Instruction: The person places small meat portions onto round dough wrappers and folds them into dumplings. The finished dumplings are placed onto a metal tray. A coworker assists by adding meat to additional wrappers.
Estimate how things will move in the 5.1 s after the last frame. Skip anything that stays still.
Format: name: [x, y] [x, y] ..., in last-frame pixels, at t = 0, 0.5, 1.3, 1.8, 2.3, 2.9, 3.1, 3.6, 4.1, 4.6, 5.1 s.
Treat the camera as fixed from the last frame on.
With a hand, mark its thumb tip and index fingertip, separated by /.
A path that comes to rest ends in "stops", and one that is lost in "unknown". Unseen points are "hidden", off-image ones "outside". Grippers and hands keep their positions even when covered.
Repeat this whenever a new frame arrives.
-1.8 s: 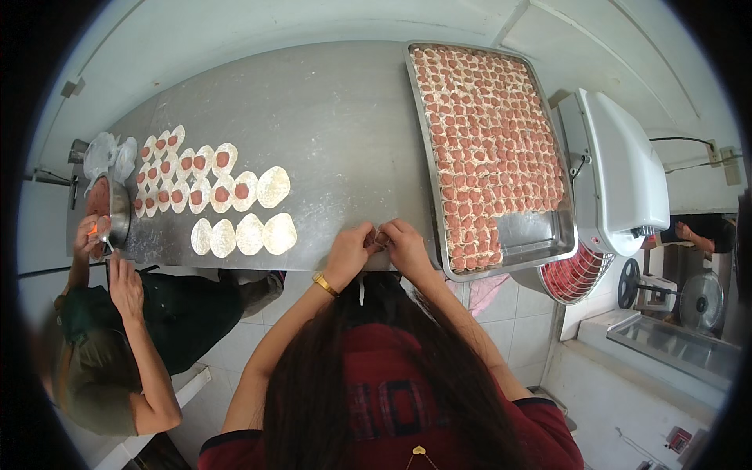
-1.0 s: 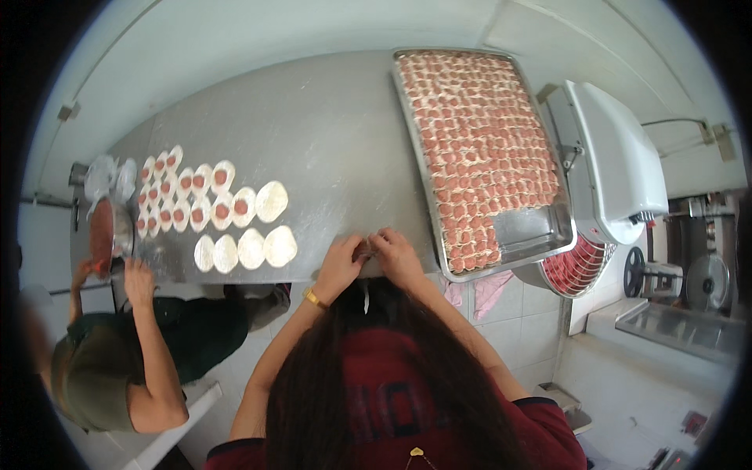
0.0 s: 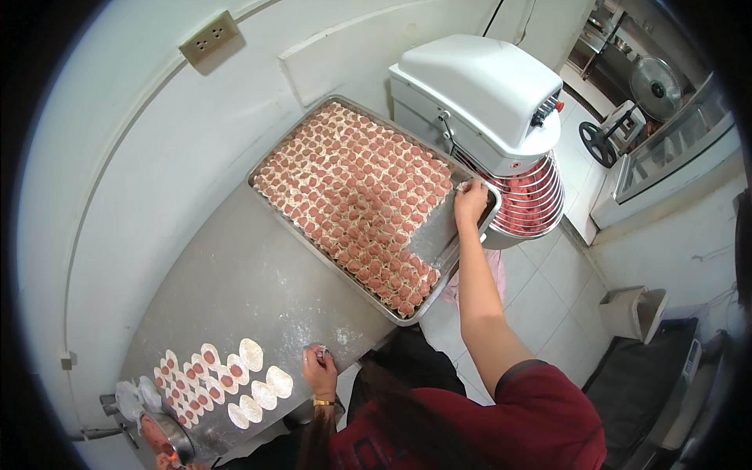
right hand: [464, 190]/[468, 185] [461, 186]/[462, 176] [456, 198]/[453, 192] [445, 217]/[443, 212] [440, 220]/[432, 214] [450, 231]/[444, 225] [448, 234]/[440, 227] [425, 252]/[414, 249] [428, 239]/[417, 235] [435, 224]/[425, 220] [452, 205]/[446, 199]

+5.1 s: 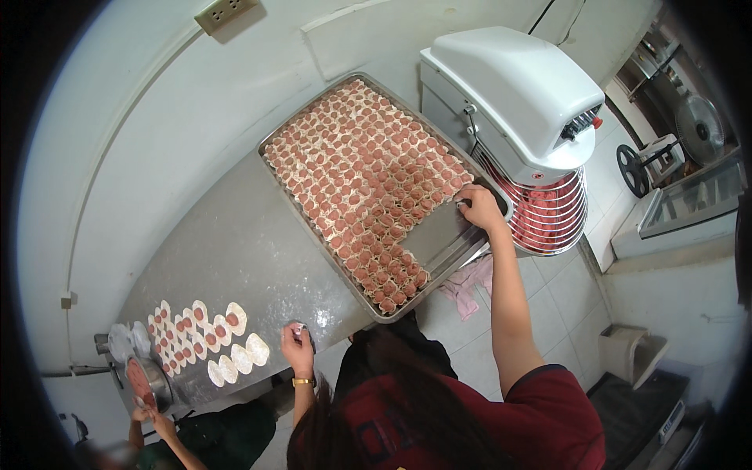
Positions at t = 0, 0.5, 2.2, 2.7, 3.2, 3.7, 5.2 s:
round dough wrapper with meat: [152, 325] hidden [160, 324] [159, 324] [147, 308] [262, 326] [311, 322]
round dough wrapper with meat: [165, 311] [165, 311] [182, 296] [279, 248] [304, 253] [291, 261] [291, 261]
round dough wrapper with meat: [157, 318] hidden [167, 296] [265, 228] [289, 232] [281, 239] [281, 239]
left hand: [303, 331]/[299, 328] [307, 331]/[303, 327] [163, 330]/[164, 336] [157, 328]/[160, 328] [145, 319]/[146, 310] [247, 330]/[256, 318] [304, 333]/[304, 320]
right hand: [462, 206]/[457, 198] [478, 196]/[477, 191] [184, 286]/[178, 286] [298, 247]/[285, 234] [322, 250]/[311, 237] [290, 301]/[287, 295] [328, 317]/[322, 309]

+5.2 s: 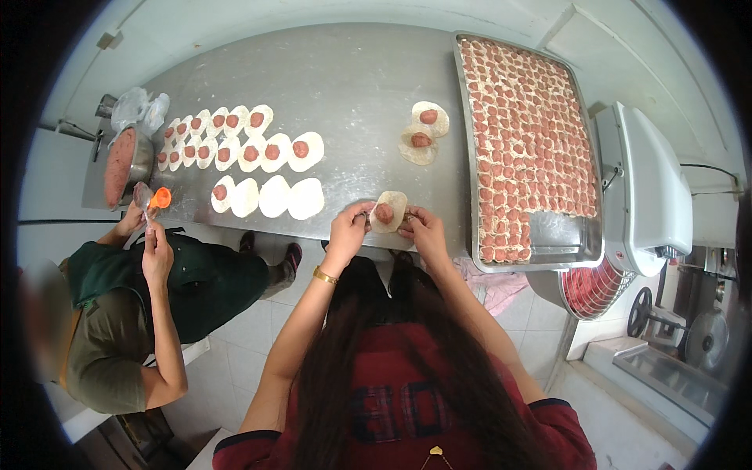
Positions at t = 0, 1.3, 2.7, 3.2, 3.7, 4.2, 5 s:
left hand: [365, 217]/[373, 205] [365, 209]/[370, 201] [383, 232]/[380, 215] [386, 233]/[379, 224] [387, 231]/[380, 220] [394, 229]/[385, 222] [397, 225]/[392, 217]

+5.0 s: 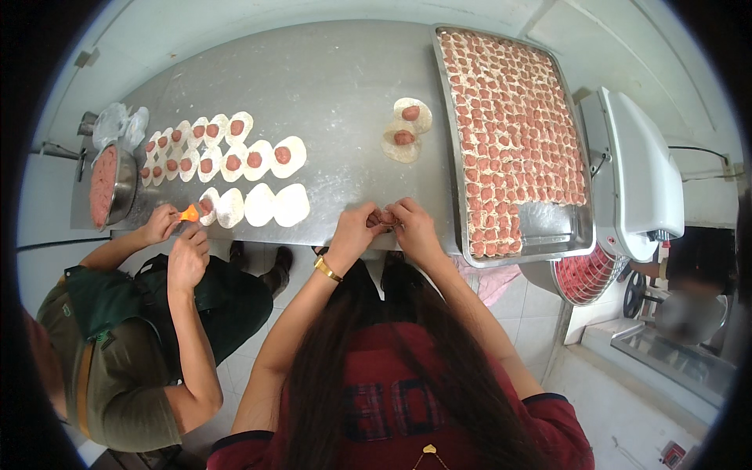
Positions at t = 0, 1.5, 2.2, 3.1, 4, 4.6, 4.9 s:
round dough wrapper with meat: [380, 219] [413, 210] [519, 210] [517, 206] [515, 196] [523, 211] [526, 214]
round dough wrapper with meat: [402, 141] [402, 141] [402, 141] [398, 144] [385, 180] [369, 202] [374, 196]
left hand: [385, 225]/[380, 217] [357, 192]/[355, 182] [377, 151]/[366, 143] [371, 152]/[363, 149] [359, 169]/[371, 167] [346, 189]/[354, 182] [346, 180]/[349, 174]
right hand: [399, 226]/[388, 208] [416, 216]/[411, 199] [517, 218]/[523, 202] [514, 211]/[517, 198] [461, 200]/[463, 181] [523, 220]/[527, 198] [521, 221]/[528, 203]

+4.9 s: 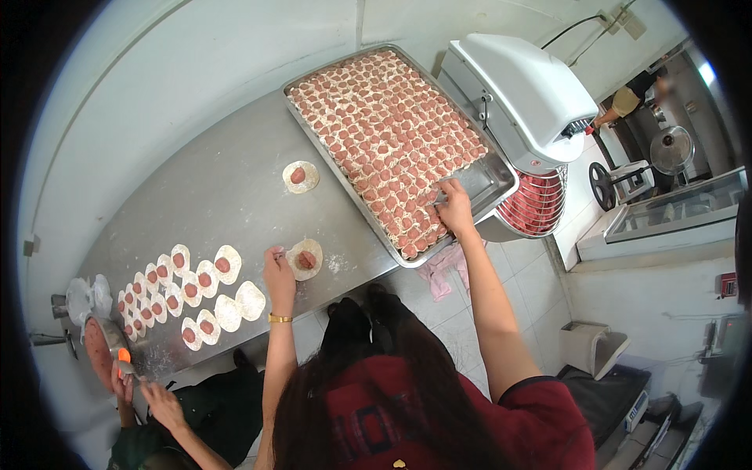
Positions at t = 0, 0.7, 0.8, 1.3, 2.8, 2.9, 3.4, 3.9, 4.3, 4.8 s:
round dough wrapper with meat: [439, 195] [436, 199] [435, 202] [431, 204] [420, 199] [420, 199] [424, 197] [422, 195] hidden hidden
left hand: [281, 258]/[281, 251] [371, 222]/[372, 209] [390, 216]/[390, 201] [414, 209]/[411, 196] [415, 209]/[414, 200] [416, 208]/[415, 199] [368, 235]/[367, 225] [300, 278]/[299, 269] [289, 282]/[288, 274] [290, 281]/[290, 275]
right hand: [441, 203]/[437, 185] [441, 206]/[438, 193] [440, 208]/[436, 192] [438, 209]/[431, 198] [428, 203]/[422, 191] [428, 203]/[422, 193] [428, 202]/[425, 185] [431, 200]/[427, 188] [437, 199]/[434, 186] [437, 199]/[435, 186]

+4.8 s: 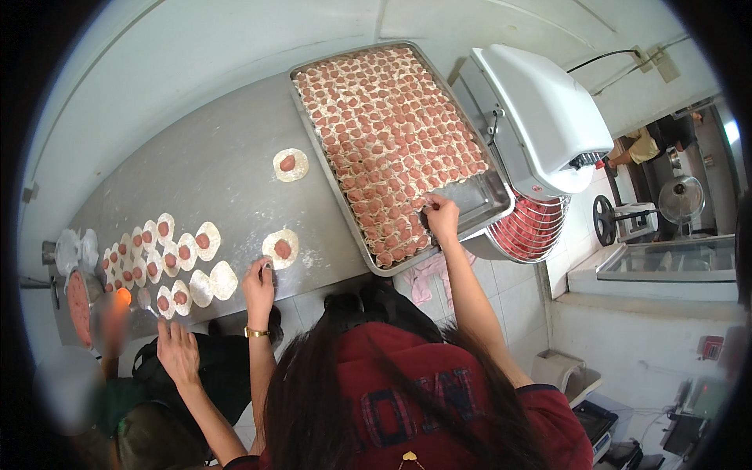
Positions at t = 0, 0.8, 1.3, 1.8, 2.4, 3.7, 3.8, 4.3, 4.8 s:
right hand: [427, 208]/[428, 194] [435, 215]/[434, 198] [430, 215]/[431, 195] [427, 214]/[430, 194] [424, 212]/[425, 199] [422, 216]/[418, 202] [418, 216]/[416, 200] [416, 212]/[416, 196] [452, 212]/[454, 198]

